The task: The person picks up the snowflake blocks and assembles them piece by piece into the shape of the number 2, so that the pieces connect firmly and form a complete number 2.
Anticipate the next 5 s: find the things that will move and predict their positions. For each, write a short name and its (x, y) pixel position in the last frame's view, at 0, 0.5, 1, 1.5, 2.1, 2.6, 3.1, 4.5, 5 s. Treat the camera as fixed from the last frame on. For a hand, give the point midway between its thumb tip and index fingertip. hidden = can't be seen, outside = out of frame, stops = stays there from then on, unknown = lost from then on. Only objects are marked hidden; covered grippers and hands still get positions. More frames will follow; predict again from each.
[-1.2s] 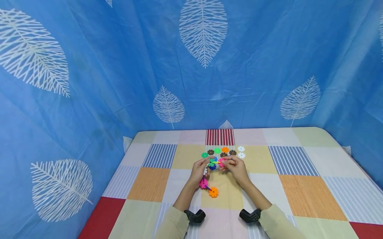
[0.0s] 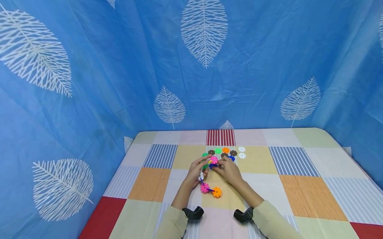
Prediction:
dark blue snowflake block: (214, 166) (217, 167) (224, 162) (222, 163) (222, 163) (219, 163) stops
blue snowflake block: (232, 158) (232, 158) (232, 158) (232, 158) (232, 158) (232, 158) (231, 159) (225, 161) (224, 162)
right hand: (215, 168) (218, 168) (226, 164) (225, 165) (224, 164) (232, 159) (232, 159) (228, 160) (227, 161)

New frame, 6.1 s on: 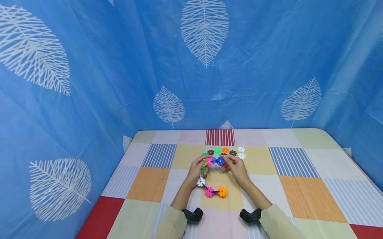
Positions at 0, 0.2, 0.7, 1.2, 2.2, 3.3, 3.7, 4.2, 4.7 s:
light blue snowflake block: (214, 159) (214, 159) (218, 159) (221, 159) (224, 163) stops
right hand: (224, 157) (222, 156) (216, 162) (222, 160) (227, 164) stops

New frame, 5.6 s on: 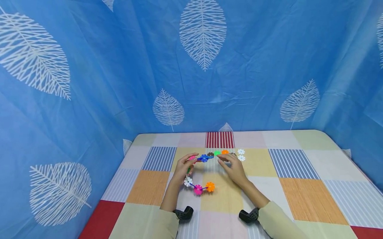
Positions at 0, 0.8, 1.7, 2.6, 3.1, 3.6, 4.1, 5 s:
multicolored snowflake block chain: (189, 179) (180, 177) (201, 181) (202, 188) (202, 188) (204, 188) (205, 189) (200, 189)
dark blue snowflake block: (199, 159) (190, 155) (214, 163) (213, 168) stops
blue snowflake block: (204, 158) (195, 153) (220, 162) (218, 167) stops
light blue snowflake block: (211, 157) (202, 152) (226, 162) (224, 167) stops
teal green snowflake block: (205, 158) (205, 158) (245, 159) (234, 164) (232, 166) stops
orange snowflake block: (225, 152) (225, 152) (262, 150) stops
white snowflake block: (241, 151) (241, 151) (270, 156) stops
white snowflake block: (242, 158) (242, 158) (272, 163) stops
left hand: (198, 156) (189, 152) (214, 159) (219, 166) (220, 168) (219, 167) (220, 167) (226, 167)
right hand: (219, 159) (208, 151) (247, 154) (236, 163) (235, 166) (232, 166) stops

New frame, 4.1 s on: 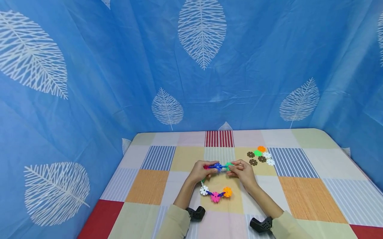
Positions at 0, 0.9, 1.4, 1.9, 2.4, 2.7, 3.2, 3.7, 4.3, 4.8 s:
brown snowflake block: (253, 162) (253, 162) (253, 162) (253, 162) (239, 163) (235, 164) stops
left hand: (220, 167) (225, 166) (225, 166) (226, 165) (228, 165) (228, 165) (228, 165) (229, 166) (219, 166) (231, 167)
right hand: (232, 166) (231, 165) (240, 162) (256, 163) (242, 163) (238, 164) stops

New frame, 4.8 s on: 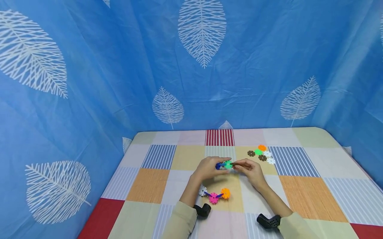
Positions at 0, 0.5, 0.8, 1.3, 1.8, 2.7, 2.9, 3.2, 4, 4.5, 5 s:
multicolored snowflake block chain: (203, 190) (203, 191) (203, 191) (203, 191) (203, 191) (203, 191) (202, 191) (202, 192) (201, 175) (207, 166) (213, 164)
dark blue snowflake block: hidden hidden hidden hidden hidden hidden hidden hidden (211, 162) (215, 164) (221, 166)
light blue snowflake block: (223, 165) (221, 163) (221, 163) (221, 163) (221, 163) (222, 166) (221, 166) (222, 167) (223, 163) (225, 171) (232, 167)
teal green snowflake block: (228, 165) (226, 163) (225, 163) (226, 164) (226, 163) (227, 166) (226, 166) (226, 168) (229, 163) (230, 174) (235, 180)
brown snowflake block: (235, 164) (232, 162) (231, 162) (233, 162) (233, 163) (233, 165) (231, 165) (232, 167) (235, 164) (235, 179) (238, 177)
white snowflake block: (271, 161) (271, 160) (270, 160) (262, 153) (240, 161) (239, 164) (237, 165) (237, 166) (240, 165) (240, 183) (243, 189)
left hand: (231, 166) (230, 164) (229, 164) (230, 165) (230, 165) (230, 167) (229, 167) (229, 168) (213, 161) (216, 162) (221, 162)
right hand: (238, 166) (268, 156) (276, 161) (265, 153) (243, 161) (240, 164) (239, 165) (239, 166) (242, 164) (234, 172) (226, 170)

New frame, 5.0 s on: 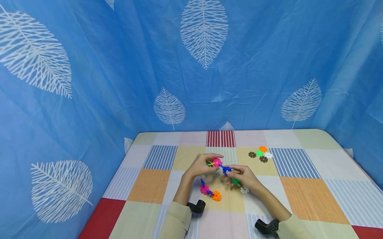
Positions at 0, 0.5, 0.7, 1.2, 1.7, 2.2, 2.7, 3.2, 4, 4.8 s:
multicolored snowflake block chain: (214, 165) (225, 141) (227, 139) (230, 141) (227, 144) (227, 149) (228, 152) stops
dark blue snowflake block: (222, 167) (239, 151) (238, 151) (236, 155) (233, 157) (230, 162) (231, 163) stops
blue snowflake block: (226, 170) (240, 157) (238, 157) (235, 160) (232, 162) (228, 165) stops
light blue snowflake block: (233, 168) (241, 163) (238, 163) (234, 167) (229, 168) (227, 169) (225, 171) stops
teal green snowflake block: (236, 181) (242, 169) (238, 169) (232, 173) (227, 172) (223, 175) stops
brown snowflake block: (239, 178) (243, 176) (238, 177) (231, 179) (225, 178) (220, 181) (217, 178) stops
white snowflake block: (244, 190) (243, 182) (238, 183) (228, 185) (222, 183) (217, 186) (212, 183) stops
left hand: (222, 163) (215, 153) (215, 152) (212, 149) (210, 149) (209, 151) (211, 154) (211, 155) (212, 171) (216, 183)
right hand: (228, 171) (240, 156) (240, 156) (237, 158) (234, 163) (230, 168) (229, 171) (228, 172) (269, 158) (263, 162)

